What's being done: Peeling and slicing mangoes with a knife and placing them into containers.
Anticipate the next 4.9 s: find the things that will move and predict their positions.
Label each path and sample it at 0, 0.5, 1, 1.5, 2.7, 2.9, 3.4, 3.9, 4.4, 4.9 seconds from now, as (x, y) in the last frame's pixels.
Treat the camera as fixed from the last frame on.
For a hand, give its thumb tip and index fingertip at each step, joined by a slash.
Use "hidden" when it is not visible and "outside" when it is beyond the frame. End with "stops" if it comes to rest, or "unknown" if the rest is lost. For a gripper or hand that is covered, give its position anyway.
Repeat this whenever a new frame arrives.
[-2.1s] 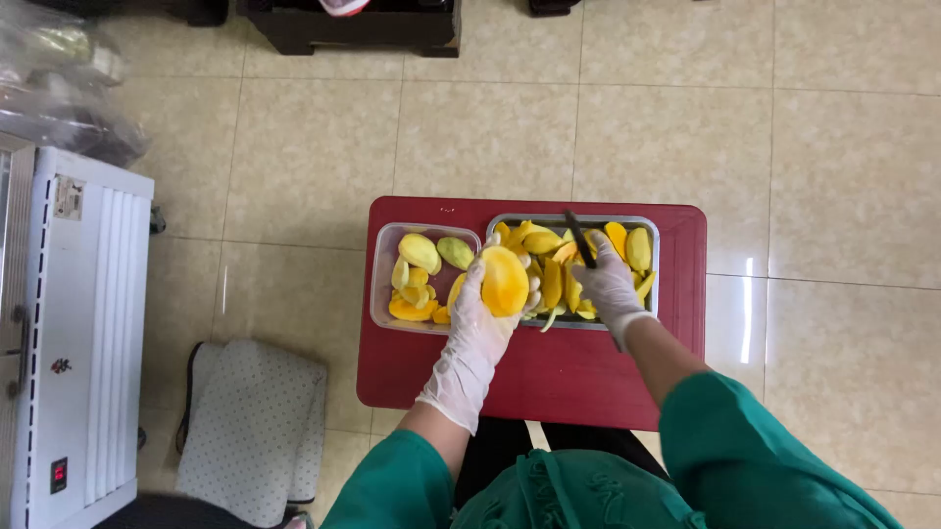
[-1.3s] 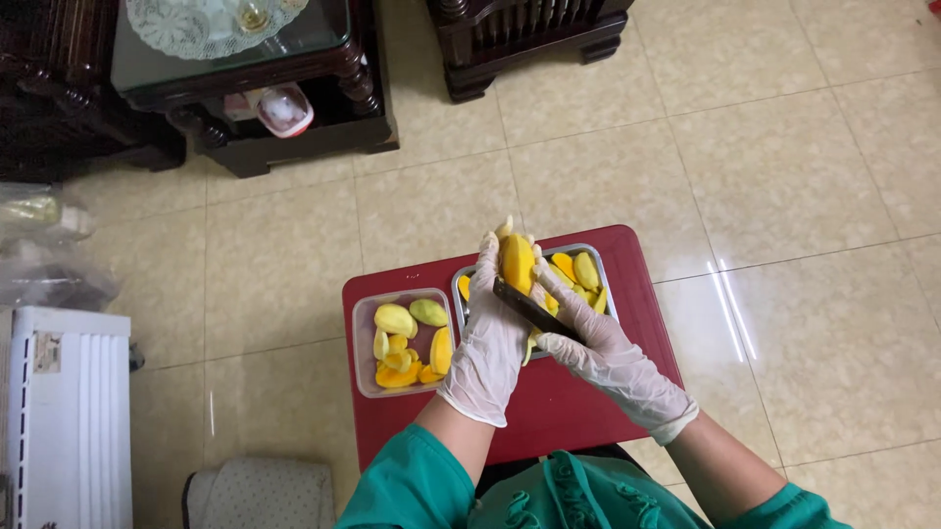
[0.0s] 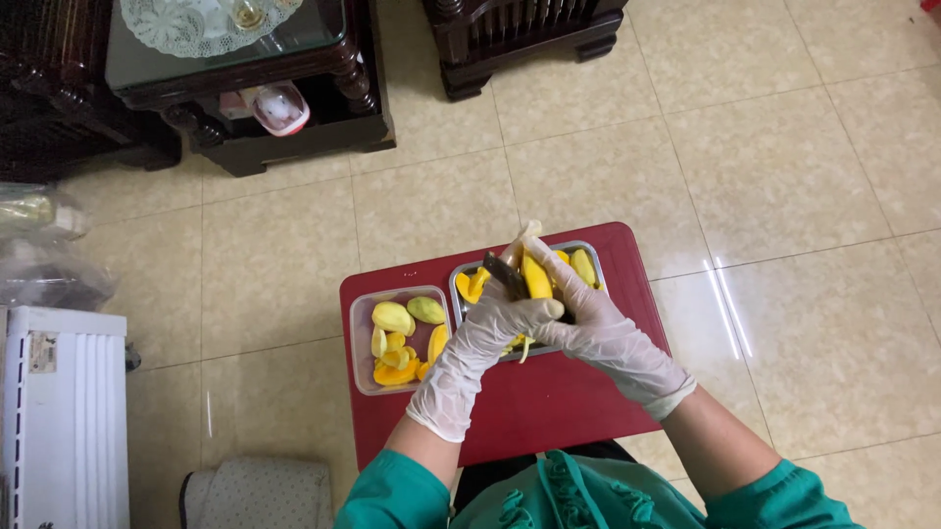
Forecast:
dark-bladed knife: (509, 279) (504, 287) (502, 287) (503, 285) (500, 295) (496, 296) (502, 287) (539, 293) (543, 307) (564, 357)
peeled orange-yellow mango: (535, 279) (528, 283) (527, 288) (527, 291) (521, 304) (515, 306) (519, 306) (507, 316) (494, 327) (493, 326)
left hand: (558, 311)/(539, 229) (565, 306)/(538, 250) (562, 304)/(538, 246) (554, 304)/(536, 242) (558, 315)/(536, 253) (546, 315)/(530, 252) (546, 307)/(526, 269) (520, 318)/(515, 282) (504, 322)/(492, 297) (496, 313)/(489, 301)
right hand: (503, 327)/(516, 236) (517, 332)/(514, 253) (502, 313)/(517, 240) (508, 335)/(513, 248) (529, 331)/(536, 266) (526, 344)/(525, 276) (527, 340)/(526, 274) (538, 338)/(527, 261) (530, 328)/(531, 280) (531, 330)/(536, 310)

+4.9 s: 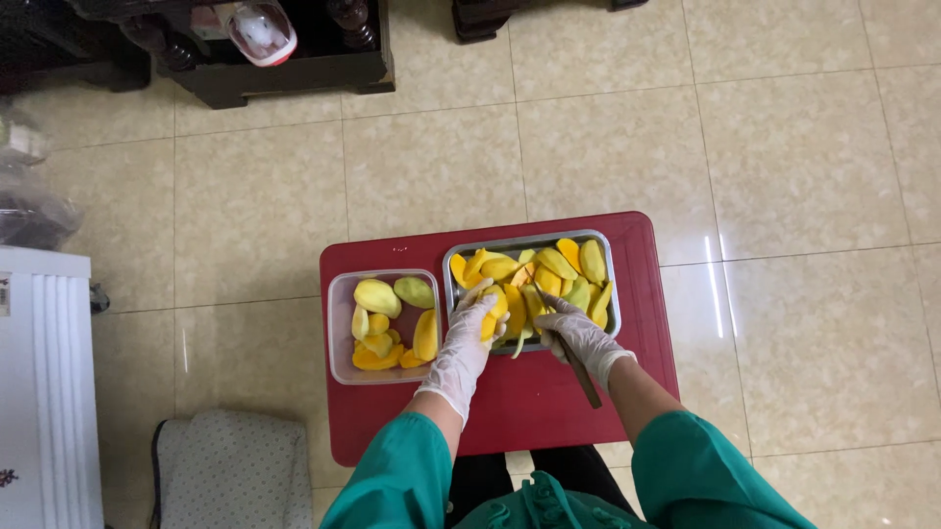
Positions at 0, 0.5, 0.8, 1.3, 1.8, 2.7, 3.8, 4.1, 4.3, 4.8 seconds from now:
dark-bladed knife: (568, 353) (536, 312) (554, 330) (512, 332) (517, 338) (532, 363) (528, 325) (505, 313) (489, 288) (530, 306)
peeled orange-yellow mango: (493, 310) (479, 314) (482, 292) (476, 263) (489, 276) (505, 339) (511, 347) (510, 348) (512, 347) (510, 362)
left hand: (498, 296)/(491, 282) (486, 298)/(486, 283) (473, 270)/(483, 252) (459, 228)/(478, 206) (471, 236)/(496, 213) (491, 369)/(506, 266) (498, 277)/(509, 276) (487, 275)/(510, 273) (524, 284)/(516, 271) (535, 344)/(520, 322)
right hand: (536, 321)/(542, 296) (513, 315)/(513, 284) (522, 289)/(520, 279) (518, 361)/(523, 285) (525, 382)/(534, 298) (500, 382)/(506, 281) (501, 348)/(502, 278) (503, 352)/(499, 288) (522, 337)/(521, 297) (538, 336)/(545, 303)

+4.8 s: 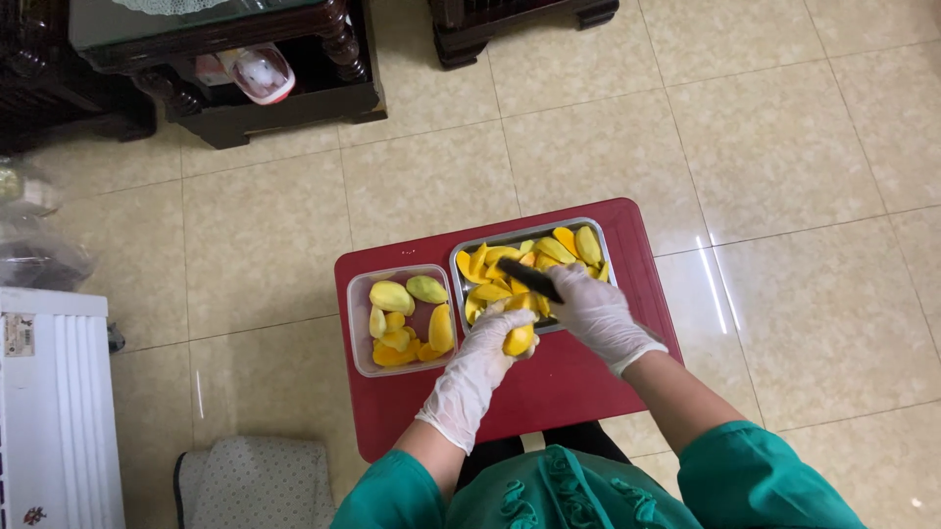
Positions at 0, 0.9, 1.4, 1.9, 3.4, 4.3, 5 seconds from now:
dark-bladed knife: (532, 279) (589, 293) (591, 306) (573, 319) (528, 295) (529, 296) (531, 284)
peeled orange-yellow mango: (519, 335) (499, 297) (493, 287) (506, 299) (428, 337) stops
peeled green mango: (426, 289) (426, 289) (426, 289) (426, 289) (438, 262) (511, 251) (523, 249)
left hand: (541, 313)/(524, 298) (513, 280)/(497, 278) (514, 275)/(505, 269) (499, 281)/(483, 279) (430, 240)/(441, 231) (502, 215)/(503, 221) (512, 220)/(519, 222)
right hand: (542, 305)/(546, 276) (584, 318)/(589, 302) (591, 332)/(594, 313) (558, 329)/(564, 296) (511, 276)/(508, 238) (525, 322)/(530, 249) (527, 302)/(530, 233)

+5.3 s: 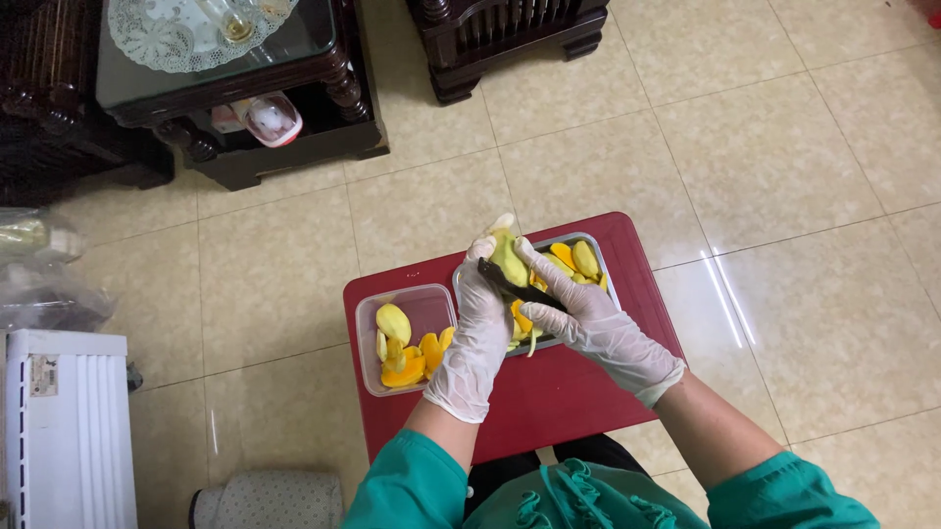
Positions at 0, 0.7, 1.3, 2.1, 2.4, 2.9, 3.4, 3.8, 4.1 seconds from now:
dark-bladed knife: (519, 289) (517, 271) (523, 251) (521, 245) (561, 289) (533, 257) (550, 252) (585, 327) (616, 326)
peeled green mango: (507, 259) (527, 264) (536, 270) (537, 271) (535, 282) (541, 296) (533, 306) (537, 288) (524, 294)
left hand: (492, 231)/(500, 230) (511, 221)/(526, 225) (528, 230)/(541, 233) (522, 250)/(538, 240) (551, 287)/(538, 257) (559, 299)/(549, 265) (541, 311)/(545, 280) (557, 298)/(536, 256) (514, 271)/(527, 251)
right hand: (517, 311)/(517, 247) (524, 295)/(523, 235) (554, 294)/(544, 236) (544, 319)/(540, 247) (540, 317)/(529, 237) (548, 308)/(542, 256) (561, 286)/(557, 253) (551, 289)/(551, 266) (589, 287)/(594, 268)

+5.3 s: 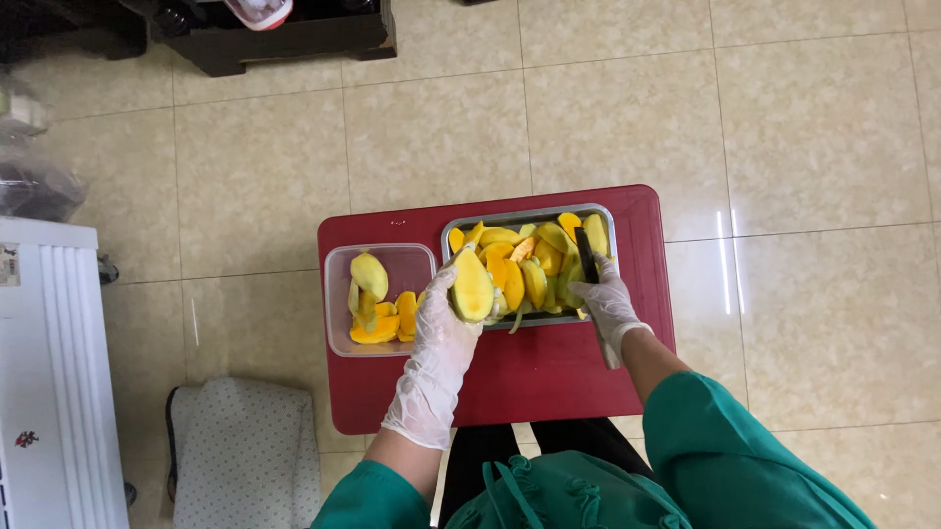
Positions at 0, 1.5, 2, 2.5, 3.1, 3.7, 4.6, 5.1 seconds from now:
dark-bladed knife: (588, 264) (514, 317) (502, 300) (510, 277) (515, 258) (537, 260) (592, 284) (562, 244)
peeled green mango: (470, 287) (477, 231) (472, 236) (495, 257) (507, 277) (525, 275) (539, 271) (472, 281)
left hand: (455, 264)/(463, 250) (450, 198)/(466, 185) (443, 202)/(459, 179) (478, 210)/(503, 203) (503, 234)/(520, 252) (536, 281)/(544, 256) (550, 267)/(543, 217) (447, 261)/(469, 246)
right hand: (567, 282)/(582, 253) (512, 349)/(517, 259) (489, 326)/(496, 243) (493, 310)/(499, 228) (514, 299)/(513, 218) (532, 313)/(537, 222) (557, 266)/(569, 215) (558, 274)/(570, 231)

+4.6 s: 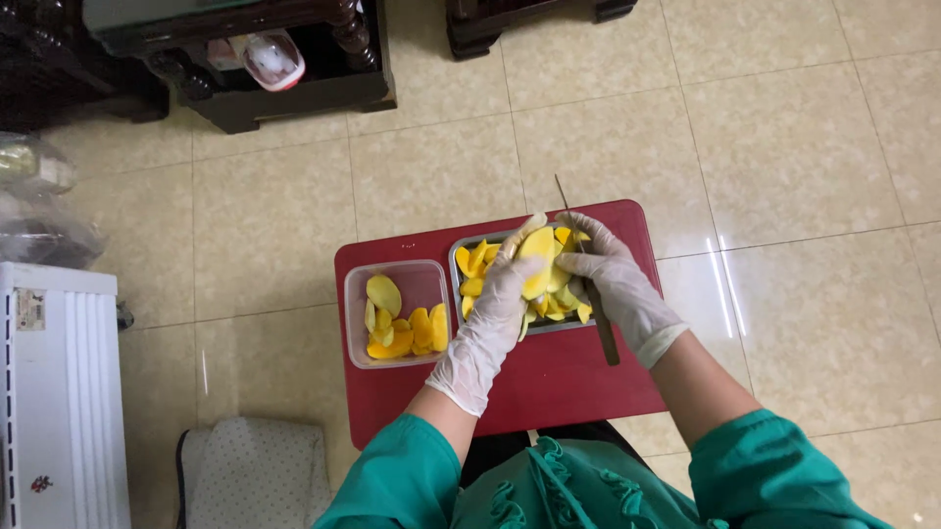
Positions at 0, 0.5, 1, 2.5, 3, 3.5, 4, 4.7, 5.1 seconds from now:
dark-bladed knife: (585, 272) (558, 253) (602, 292) (480, 293) (489, 278) (503, 258) (491, 259) (511, 282) (552, 270)
peeled green mango: (538, 262) (480, 279) (480, 273) (473, 255) (483, 258) (488, 272) (510, 308) (518, 325) (518, 343)
left hand: (547, 255)/(538, 217) (458, 261)/(476, 249) (455, 260)/(473, 244) (465, 226)/(492, 225) (458, 229)/(496, 235) (472, 237)/(492, 250) (503, 267)/(520, 279) (523, 300)/(531, 312) (524, 320)/(529, 329)
right hand: (553, 258)/(561, 215) (557, 281)/(564, 242) (573, 254)/(580, 223) (487, 325)/(478, 249) (496, 304)/(495, 231) (497, 287)/(494, 213) (498, 293)/(495, 246) (522, 306)/(520, 275) (554, 275)/(553, 265)

